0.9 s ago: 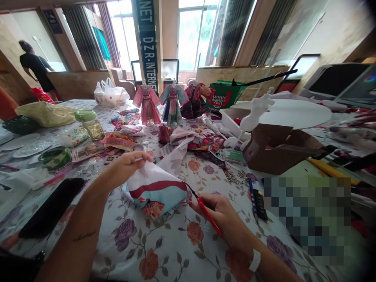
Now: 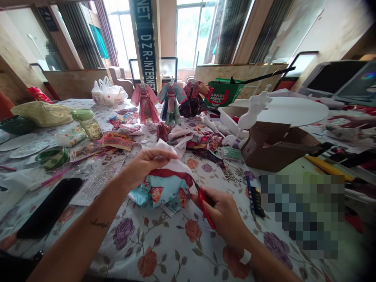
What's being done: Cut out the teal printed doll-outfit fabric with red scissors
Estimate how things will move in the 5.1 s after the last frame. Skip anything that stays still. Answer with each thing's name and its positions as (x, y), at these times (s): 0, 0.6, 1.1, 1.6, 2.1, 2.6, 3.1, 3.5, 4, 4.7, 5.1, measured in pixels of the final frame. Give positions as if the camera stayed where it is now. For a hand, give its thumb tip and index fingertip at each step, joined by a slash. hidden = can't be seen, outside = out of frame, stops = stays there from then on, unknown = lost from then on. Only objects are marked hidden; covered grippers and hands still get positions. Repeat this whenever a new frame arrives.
red-handled scissors: (202, 203) (197, 211) (199, 207) (197, 209) stops
teal printed fabric with red and white border: (163, 184) (164, 192) (164, 191) (164, 186) stops
left hand: (172, 164)/(177, 160) (174, 177)/(172, 178) (176, 182)/(176, 179) (168, 177)/(175, 177) (178, 185)/(178, 184) (176, 187)/(178, 181) (176, 189)/(179, 182) stops
right hand: (192, 195)/(209, 208) (187, 202)/(204, 214) (185, 200)/(201, 212) (181, 205)/(191, 217) (181, 207)/(192, 218) (181, 205)/(192, 220) (182, 205)/(191, 222) (181, 206)/(192, 223) stops

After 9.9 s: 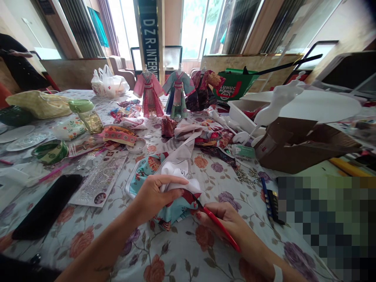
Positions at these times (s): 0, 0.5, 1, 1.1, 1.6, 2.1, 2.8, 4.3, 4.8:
left hand: (184, 192)/(188, 185) (179, 193)/(184, 179) (185, 189)/(186, 187) (185, 188)/(187, 187) (185, 192)/(187, 185) (186, 197)/(190, 188) (187, 198)/(191, 188) (188, 202)/(191, 189) (189, 201)/(192, 189)
right hand: (194, 214)/(204, 238) (198, 207)/(215, 226) (194, 211)/(212, 232) (194, 210)/(212, 233) (194, 213)/(207, 236) (194, 219)/(208, 236) (194, 220)/(207, 237) stops

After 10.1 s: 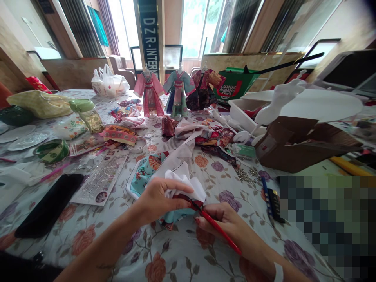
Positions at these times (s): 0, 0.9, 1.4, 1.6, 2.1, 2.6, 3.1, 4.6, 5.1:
red-handled scissors: (211, 220) (211, 220) (211, 221) (212, 221) (213, 220) (231, 209) (219, 215) (216, 220) (215, 220)
left hand: (191, 204)/(193, 193) (191, 205)/(192, 191) (193, 209)/(194, 193) (193, 211)/(194, 194) (192, 209)/(192, 188) (170, 168)/(171, 151) (175, 176)/(182, 176) (188, 191)/(189, 179) (191, 197)/(193, 184)
right hand: (194, 218)/(205, 240) (194, 215)/(206, 239) (195, 218)/(206, 239) (195, 218)/(208, 239) (197, 218)/(208, 241) (213, 196)/(229, 223) (200, 207)/(218, 229) (196, 215)/(211, 233) (199, 210)/(211, 233)

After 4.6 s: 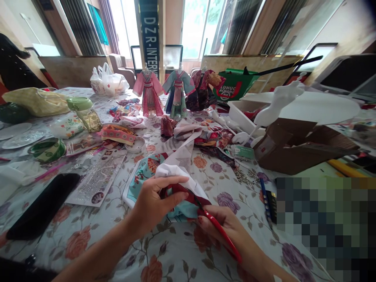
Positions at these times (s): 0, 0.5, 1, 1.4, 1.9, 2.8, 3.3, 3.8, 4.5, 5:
left hand: (186, 193)/(188, 180) (189, 199)/(191, 186) (189, 199)/(191, 185) (189, 200)/(190, 184) (189, 200)/(191, 185) (189, 199)/(191, 184) (188, 198)/(190, 183) (188, 197)/(190, 181) (190, 200)/(192, 185) (192, 203)/(193, 187)

